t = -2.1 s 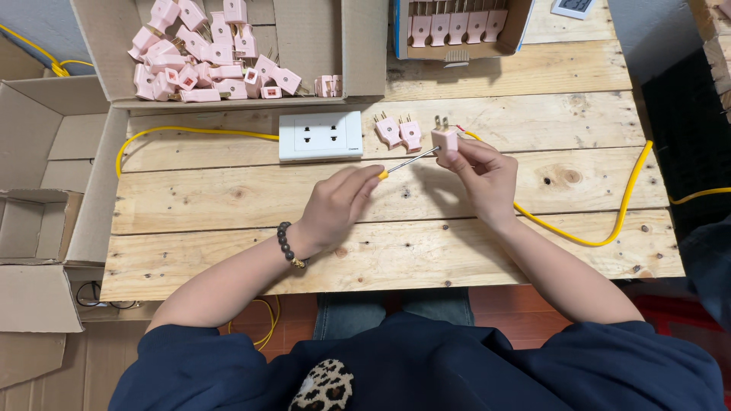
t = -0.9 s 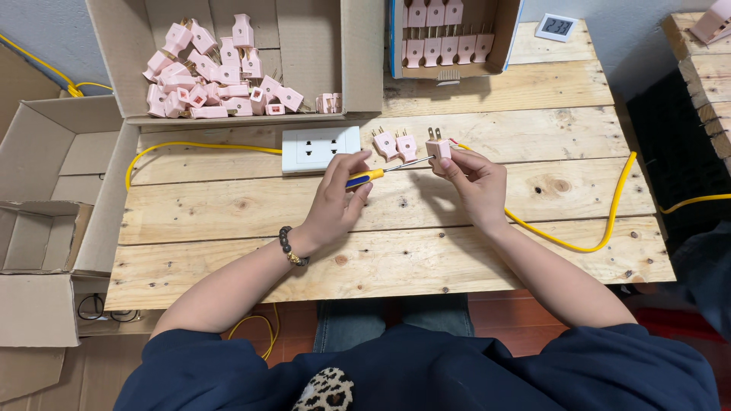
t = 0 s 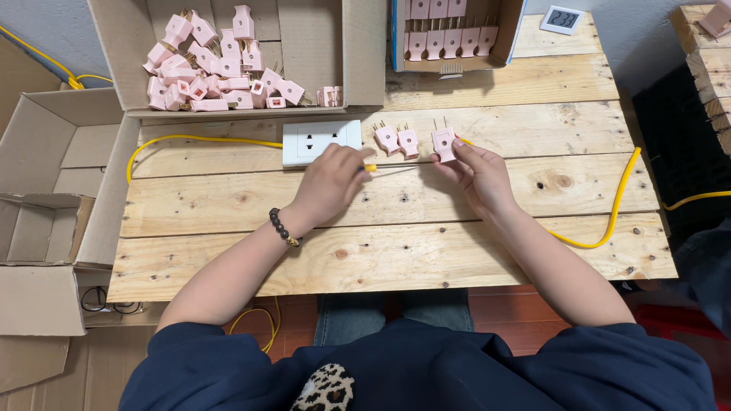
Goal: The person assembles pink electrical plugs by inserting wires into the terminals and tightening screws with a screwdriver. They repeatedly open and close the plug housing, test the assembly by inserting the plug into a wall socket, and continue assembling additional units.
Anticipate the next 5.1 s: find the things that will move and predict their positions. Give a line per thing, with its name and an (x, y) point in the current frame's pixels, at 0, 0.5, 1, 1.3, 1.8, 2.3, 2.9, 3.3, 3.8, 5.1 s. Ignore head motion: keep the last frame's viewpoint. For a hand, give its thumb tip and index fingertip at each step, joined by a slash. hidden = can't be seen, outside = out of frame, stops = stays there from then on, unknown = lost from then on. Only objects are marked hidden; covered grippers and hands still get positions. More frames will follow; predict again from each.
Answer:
pink plug base half: (444, 144) (404, 178) (403, 179) (410, 175) (405, 191) (404, 201) stops
pink plug cover half: (443, 143) (400, 175) (394, 178) (382, 178) (374, 188) (375, 193) (377, 198) (375, 194) (377, 183) (371, 197)
brass plug pin with terminal: (435, 124) (422, 137) (409, 150) (401, 158) (390, 185) (391, 191) (392, 199) stops
brass plug pin with terminal: (445, 123) (432, 136) (419, 149) (411, 157) (396, 180) (395, 185) (395, 192) stops
left hand: (363, 168)/(367, 151) (397, 196)/(396, 165) (399, 198)/(396, 166) (387, 191)/(381, 165) (383, 193)/(392, 169) (398, 208)/(404, 188) (387, 218)/(385, 183) (379, 207)/(378, 182) (384, 200)/(378, 185) (379, 193)/(374, 176)
right hand: (455, 142)/(446, 145) (412, 174)/(402, 175) (409, 178)/(398, 177) (422, 167)/(411, 170) (412, 182)/(400, 187) (440, 175)/(423, 168) (442, 175)/(423, 165) (437, 177)/(422, 166) (425, 179)/(417, 170) (409, 215)/(410, 190)

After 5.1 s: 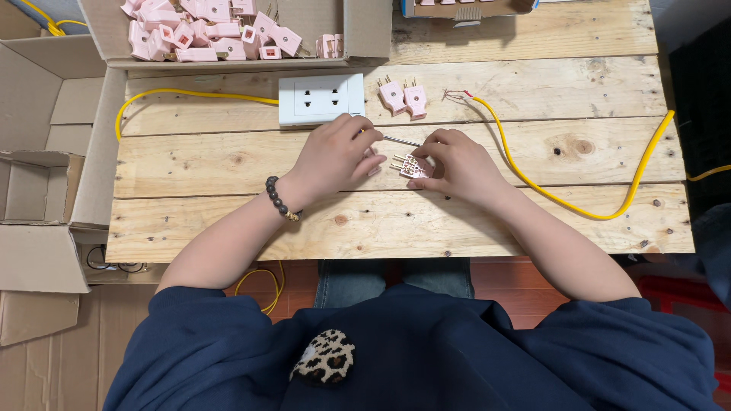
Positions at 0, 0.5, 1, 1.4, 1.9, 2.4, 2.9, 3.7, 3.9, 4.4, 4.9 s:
yellow cable with stripped end: (593, 217) (593, 217) (582, 211) (531, 201) (537, 213) (537, 212) (535, 211) (532, 210) (531, 211) (536, 210) (554, 208)
left hand: (382, 159)/(378, 140) (368, 132)/(371, 126) (397, 164)/(397, 151) (400, 158)/(404, 148) (404, 162)/(402, 156) (393, 151)/(400, 149) (409, 178)/(413, 175) (396, 166)/(404, 161) (395, 162)/(401, 160) (437, 196)/(444, 179) (463, 223)/(476, 211)
right hand: (414, 183)/(417, 157) (414, 172)/(420, 149) (458, 110)/(460, 107) (411, 167)/(415, 161) (423, 151)/(410, 152) (422, 149)/(416, 157) (421, 153)/(415, 160) (409, 173)/(405, 179) (411, 167)/(401, 173) (436, 151)/(420, 150) (419, 157)/(418, 143)

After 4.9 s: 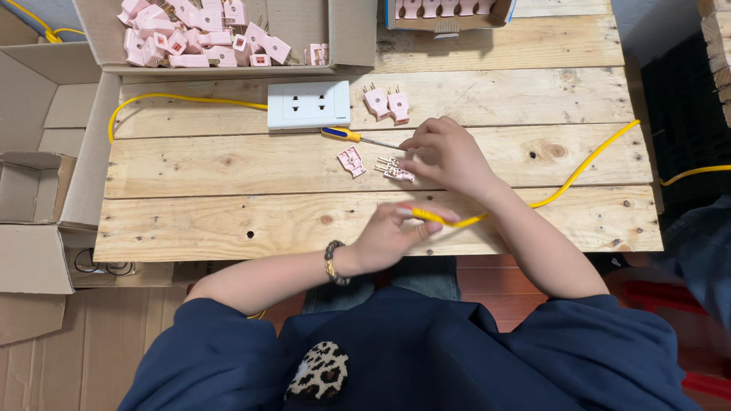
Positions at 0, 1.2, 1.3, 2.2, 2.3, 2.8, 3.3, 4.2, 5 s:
pink plug base half: (400, 170) (448, 139) (443, 150) (425, 143) (425, 143) (415, 140) stops
yellow cable with stripped end: (528, 207) (486, 184) (486, 181) (475, 198) (477, 200) (474, 200) (467, 202) (471, 211) (466, 216)
brass plug pin with terminal: (383, 169) (439, 131) (437, 133) (439, 138) (438, 137) (412, 142) (409, 144) (408, 163) (400, 175)
brass plug pin with terminal: (385, 161) (447, 129) (446, 131) (435, 133) (434, 132) hidden hidden (431, 133) (431, 133)
left hand: (443, 220)/(456, 209) (405, 156)/(420, 133) (406, 151)/(424, 130) (381, 176)/(388, 172) (391, 175)/(400, 168) (382, 170)/(394, 158) (384, 169)/(395, 160) (379, 158)/(392, 154) (390, 164)/(396, 157)
right hand: (403, 160)/(403, 147) (437, 149)/(460, 140) (432, 148)/(459, 145) (447, 143)/(444, 135) (443, 139)/(439, 134) (424, 144)/(424, 138) (420, 148)/(420, 142) (414, 158)/(417, 160) (402, 180)/(402, 170)

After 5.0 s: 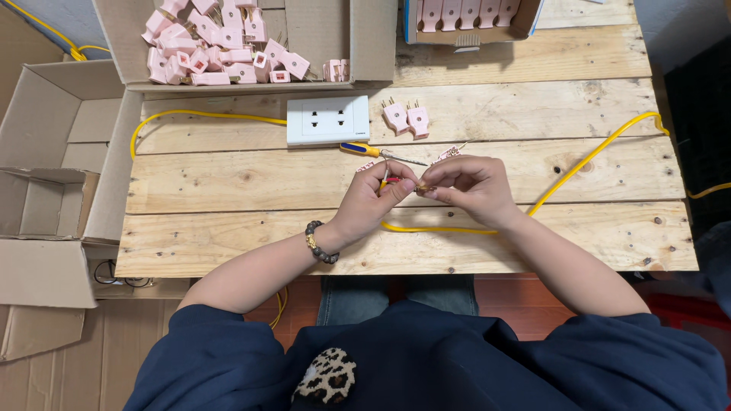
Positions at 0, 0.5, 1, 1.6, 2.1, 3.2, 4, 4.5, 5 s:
brass plug pin with terminal: (424, 188) (418, 183) (426, 183) (428, 186) (434, 170) (441, 199) (445, 208) (445, 214) (442, 197)
brass plug pin with terminal: (458, 148) (458, 148) (458, 148) (458, 148) (458, 148) (439, 169) (443, 184) (439, 195) (440, 189)
left hand: (415, 178)/(420, 171) (410, 177)/(416, 178) (417, 187)/(420, 179) (416, 180)/(408, 172) (409, 178)/(419, 165) (419, 189)/(421, 183) (420, 195)/(425, 191) stops
right hand: (426, 194)/(427, 184) (421, 190)/(421, 189) (432, 177)/(437, 175) (433, 179)/(437, 174) (456, 149)/(446, 132) (448, 164)/(446, 156) (446, 177)/(442, 170) (445, 188)/(440, 182) (437, 182)/(432, 173)

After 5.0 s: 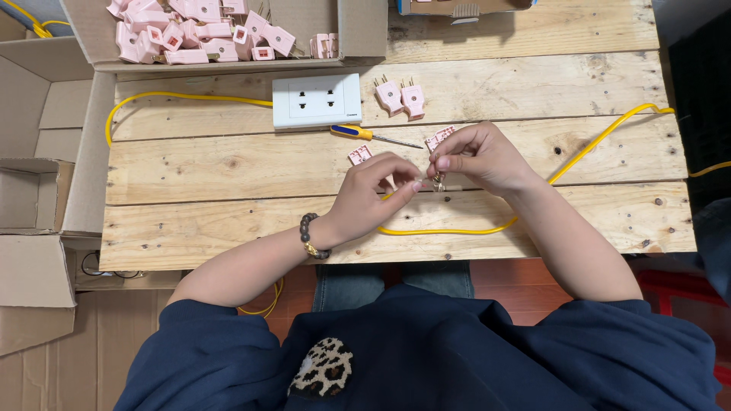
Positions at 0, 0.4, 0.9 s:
yellow cable with stripped end: (501, 228) (501, 235) (506, 245)
left hand: (417, 186)/(423, 180) (427, 189)/(440, 181) (416, 179)/(425, 169)

